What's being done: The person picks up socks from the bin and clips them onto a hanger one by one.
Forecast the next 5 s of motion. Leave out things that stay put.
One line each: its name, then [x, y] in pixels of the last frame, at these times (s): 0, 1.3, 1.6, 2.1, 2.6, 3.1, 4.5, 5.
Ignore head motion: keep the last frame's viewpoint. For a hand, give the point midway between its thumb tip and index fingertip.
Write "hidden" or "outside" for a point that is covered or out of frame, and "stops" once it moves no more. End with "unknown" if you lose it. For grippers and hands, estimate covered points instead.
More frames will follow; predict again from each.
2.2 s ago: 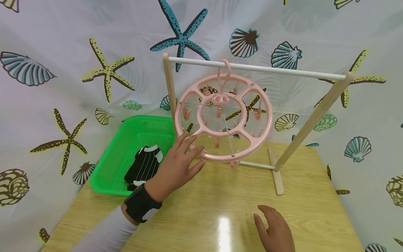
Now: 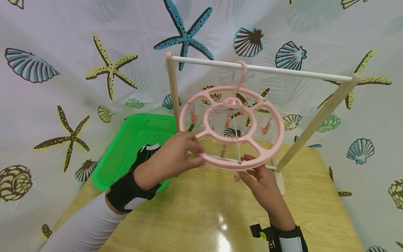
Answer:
pink round clip hanger: [231, 125] [235, 120] [241, 118] [241, 119] stops
black pinstriped sock with white cuff: [148, 153] [148, 153] [148, 153] [148, 153] [148, 153] [156, 164] [203, 181] [220, 191]
left hand: [206, 158] [209, 152] [203, 149] [166, 135] [153, 140] [156, 151] [204, 176] [219, 183]

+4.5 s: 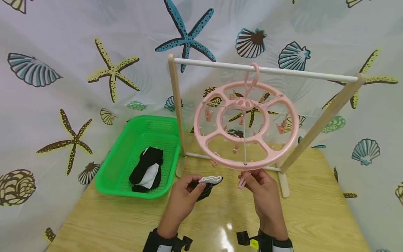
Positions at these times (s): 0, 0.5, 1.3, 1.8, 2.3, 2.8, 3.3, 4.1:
black pinstriped sock with white cuff: [207, 188] [225, 198] [230, 202] [230, 204] [231, 208] [234, 208] [236, 202] [220, 193]
left hand: [206, 179] [222, 186] [231, 185] [227, 182] [221, 174] [229, 162] [228, 164] [223, 164]
right hand: [243, 168] [243, 168] [241, 170] [239, 170] [237, 170] [237, 170] [237, 171] [256, 169]

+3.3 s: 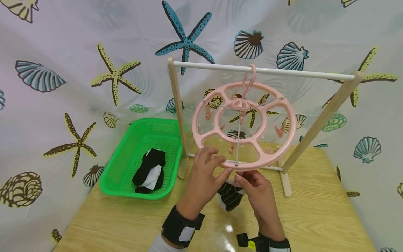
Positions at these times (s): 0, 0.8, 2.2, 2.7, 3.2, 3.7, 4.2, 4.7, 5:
pink round clip hanger: [242, 122] [240, 125] [238, 127] [238, 126] [236, 126] [233, 124] [237, 123] [254, 122] [261, 122]
black pinstriped sock with white cuff: [230, 196] [218, 181] stops
left hand: [228, 164] [223, 164] [208, 158] [208, 159] [208, 159] [208, 158] [206, 156] [175, 143] [160, 140]
right hand: [237, 170] [256, 169] [251, 161] [254, 162] [253, 162] [250, 169] [250, 170] stops

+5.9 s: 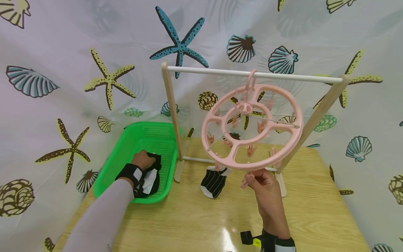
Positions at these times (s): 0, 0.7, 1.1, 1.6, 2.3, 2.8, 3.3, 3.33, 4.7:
plain black sock: [153, 163] [155, 163] [155, 163] [157, 164] [182, 165] [207, 187] [226, 197] stops
left hand: [153, 155] [157, 163] [154, 156] [159, 154] [181, 157] [202, 181] [224, 189] [224, 189] [228, 181]
right hand: [246, 173] [246, 173] [245, 174] [244, 173] [244, 173] [242, 173] [241, 173] [241, 173] [234, 173]

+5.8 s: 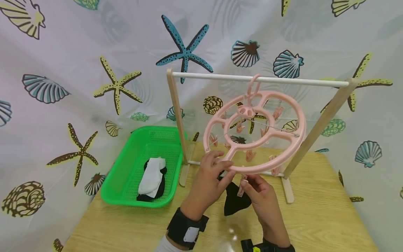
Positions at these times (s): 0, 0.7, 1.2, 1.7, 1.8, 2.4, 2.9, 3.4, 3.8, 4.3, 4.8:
pink round clip hanger: [252, 129] [248, 130] [245, 131] [243, 132] [241, 132] [241, 132] [237, 129] [239, 129] [252, 127] [247, 127] [249, 127]
plain black sock: [235, 200] [220, 173] stops
left hand: [234, 167] [229, 166] [225, 164] [221, 161] [219, 161] [219, 160] [218, 160] [217, 162] [205, 159] [169, 143] [160, 162]
right hand: [240, 175] [243, 176] [271, 171] [262, 160] [260, 159] [255, 164] [254, 169] [254, 172] stops

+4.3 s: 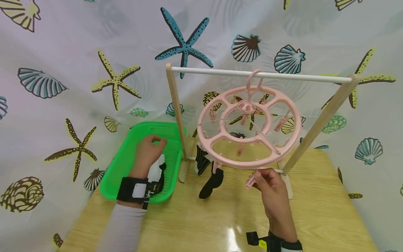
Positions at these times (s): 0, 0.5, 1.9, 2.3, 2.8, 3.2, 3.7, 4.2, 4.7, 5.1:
plain white sock: [156, 169] [155, 174] [166, 163] [176, 155] [206, 171] [232, 192] [236, 189] [236, 190] [232, 194] [232, 196]
left hand: [168, 139] [159, 158] [171, 147] [182, 148] [206, 170] [232, 188] [238, 184] [239, 181] [231, 175] [236, 161]
right hand: [254, 170] [254, 170] [253, 170] [253, 169] [250, 169] [249, 170] [249, 170] [247, 169] stops

